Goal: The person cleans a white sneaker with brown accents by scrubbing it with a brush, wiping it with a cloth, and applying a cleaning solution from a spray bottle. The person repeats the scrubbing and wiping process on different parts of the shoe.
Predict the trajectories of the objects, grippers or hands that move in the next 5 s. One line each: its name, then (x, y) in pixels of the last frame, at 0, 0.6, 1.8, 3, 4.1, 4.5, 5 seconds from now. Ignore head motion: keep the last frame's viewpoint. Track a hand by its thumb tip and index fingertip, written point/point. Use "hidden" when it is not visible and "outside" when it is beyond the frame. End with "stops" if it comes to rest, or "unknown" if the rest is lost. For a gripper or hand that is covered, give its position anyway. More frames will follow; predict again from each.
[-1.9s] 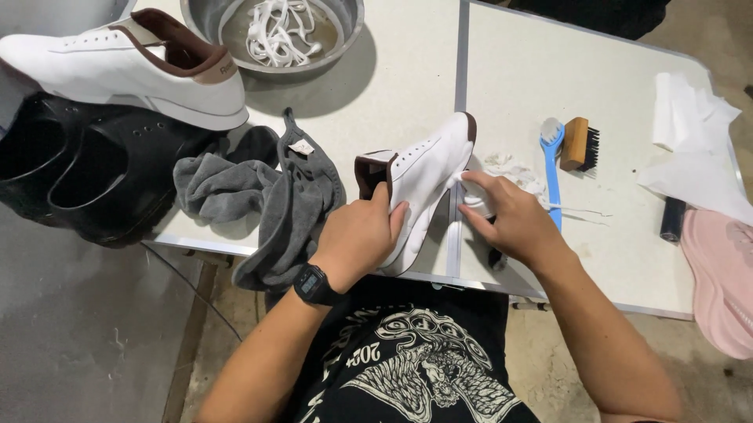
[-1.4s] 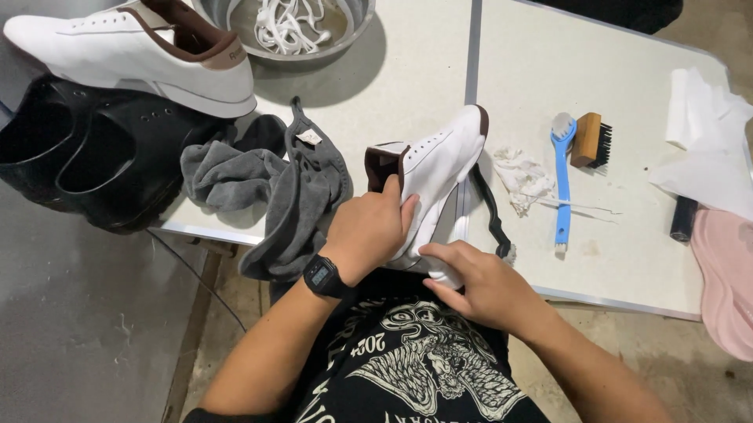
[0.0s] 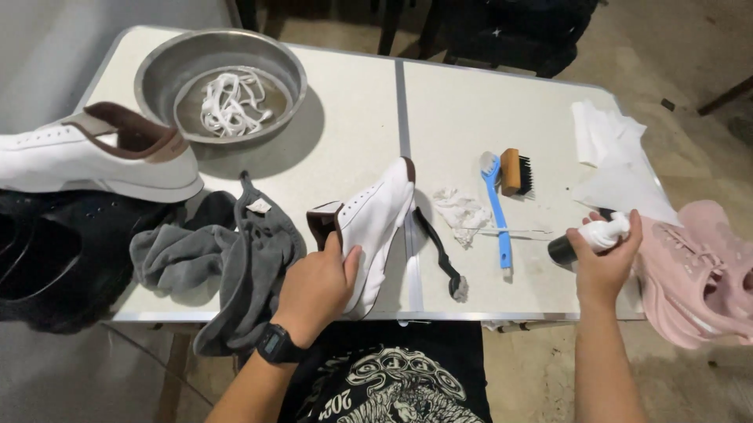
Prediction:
white sneaker with brown trim: (369, 229) (366, 227) (369, 249) (369, 236) stops
black long-handled brush: (439, 251) (445, 244) (282, 70) (403, 212) (417, 237) (394, 265) (414, 240)
left hand: (358, 253)/(339, 256) (355, 253)/(336, 262) (366, 267)/(347, 268) (350, 259)/(332, 265) stops
right hand: (571, 231)/(632, 213) (438, 240)/(445, 242) (289, 73)/(294, 75) (407, 216)/(405, 216) (419, 236)/(414, 241) (391, 263)/(387, 267) (410, 239)/(408, 242)

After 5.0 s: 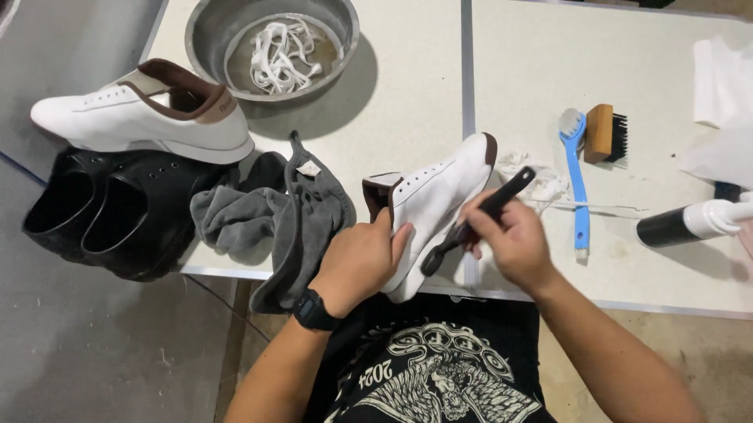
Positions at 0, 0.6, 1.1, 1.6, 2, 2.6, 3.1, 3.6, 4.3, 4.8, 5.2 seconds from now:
black long-handled brush: (478, 219) (500, 184) (538, 151) (533, 159) (514, 178) (535, 168) (524, 175) (499, 198) (532, 150) (492, 184) (550, 137)
left hand: (407, 228)/(390, 231) (401, 225)/(382, 228) (399, 230)/(381, 230) (400, 228)/(383, 229) (402, 227)/(384, 228) (400, 226)/(383, 225) (403, 227)/(385, 233) (412, 209)/(393, 186) (411, 219)/(393, 200) stops
right hand: (470, 213)/(467, 216) (486, 175)/(485, 185) (530, 141)/(522, 152) (522, 150)/(513, 162) (511, 170)/(505, 177) (534, 155)/(529, 164) (518, 163)/(511, 171) (489, 190)/(485, 200) (527, 140)/(520, 154) (477, 179)/(478, 183) (533, 137)/(528, 146)

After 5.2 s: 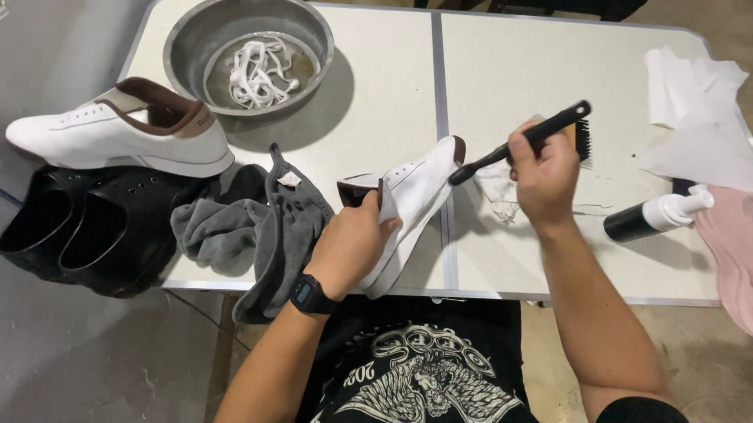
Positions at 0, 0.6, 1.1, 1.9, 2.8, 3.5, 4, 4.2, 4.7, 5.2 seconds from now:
black long-handled brush: (518, 143) (524, 139) (479, 169) (484, 173) (457, 232) (468, 232) (479, 237) (474, 231) (501, 201) (447, 263)
right hand: (502, 144)/(498, 152) (522, 128)/(517, 135) (473, 164)/(474, 165) (470, 169)/(471, 172) (451, 225)/(448, 229) (472, 221)/(471, 220) (484, 228)/(478, 226) (477, 220)/(475, 218) (499, 194)/(500, 193) (440, 259)/(443, 256)

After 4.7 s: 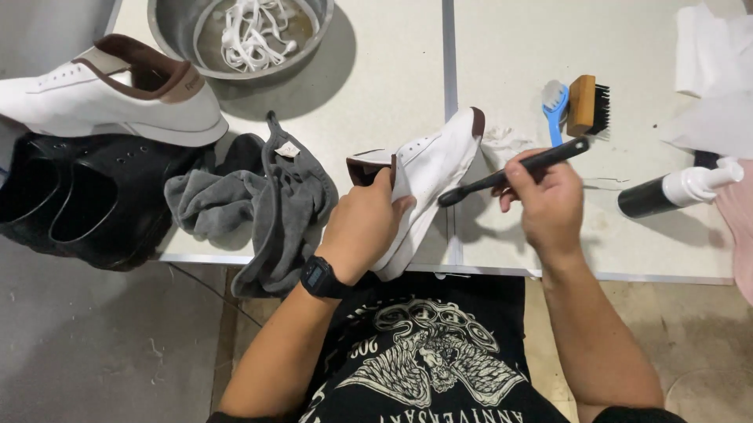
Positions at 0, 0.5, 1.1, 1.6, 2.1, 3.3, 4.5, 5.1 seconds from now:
white sneaker with brown trim: (421, 182) (423, 182) (427, 183) (422, 190) (420, 189) (419, 190) (415, 195) (413, 195)
black long-handled brush: (513, 173) (453, 238) (479, 222) (560, 144) (547, 137) (483, 196) (523, 157) (512, 156)
right hand: (511, 165)/(512, 165) (446, 234)/(449, 231) (470, 214)/(471, 215) (559, 135)/(558, 137) (547, 127)/(546, 133) (473, 187)/(474, 189) (528, 142)/(524, 145) (512, 145)/(511, 147)

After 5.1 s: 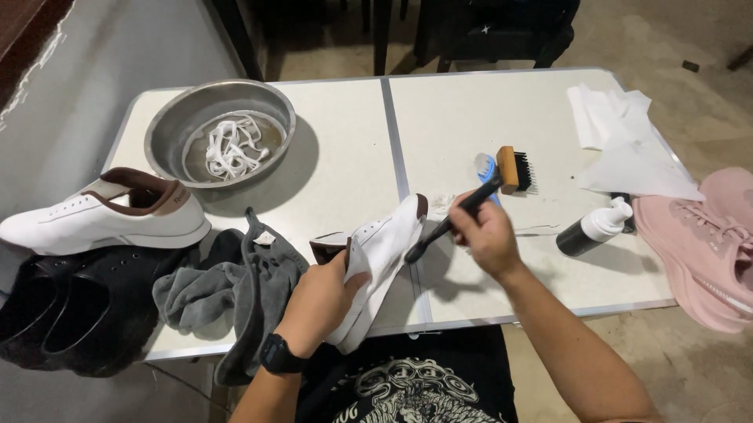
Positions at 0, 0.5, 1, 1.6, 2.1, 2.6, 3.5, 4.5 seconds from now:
white sneaker with brown trim: (374, 262) (376, 260) (375, 258) (378, 258) (372, 264) (364, 276) (369, 260) (366, 258)
black long-handled brush: (454, 219) (487, 176) (452, 216) (455, 212) (458, 252) (458, 267) (417, 288) (399, 291)
left hand: (364, 272)/(354, 265) (361, 273)/(350, 260) (362, 271)/(350, 254) (363, 271)/(353, 256) (369, 303)/(343, 286) (357, 341)/(343, 293) (343, 293)/(346, 291) (343, 289)/(343, 299)
right hand: (452, 210)/(452, 211) (488, 166)/(486, 172) (449, 208)/(448, 212) (452, 203)/(452, 205) (459, 247)/(460, 245) (464, 257)/(456, 260) (412, 278)/(417, 266) (392, 287)/(398, 279)

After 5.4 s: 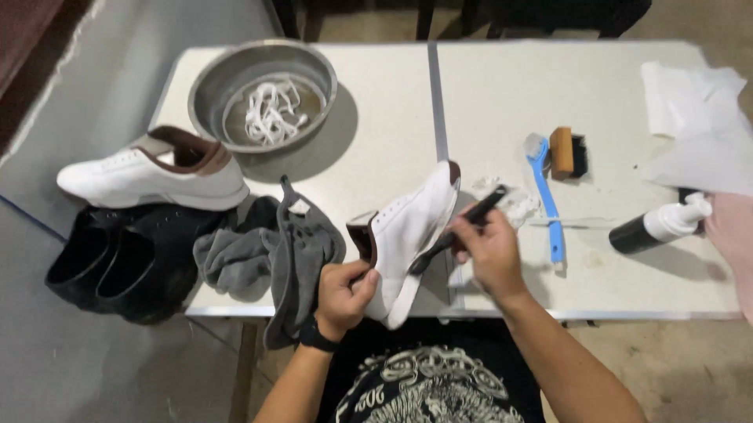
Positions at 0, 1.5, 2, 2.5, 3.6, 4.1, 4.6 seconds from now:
black long-handled brush: (459, 228) (449, 243) (466, 227) (454, 224) (472, 251) (468, 256) (467, 257)
left hand: (375, 270)/(366, 289) (381, 254)/(360, 281) (382, 253)/(361, 279) (382, 253)/(359, 280) (380, 260)/(351, 277) stops
right hand: (458, 219)/(463, 216) (445, 233)/(451, 228) (468, 215)/(473, 211) (454, 214)/(460, 210) (478, 236)/(479, 237) (473, 240)/(473, 238) (474, 240)/(471, 238)

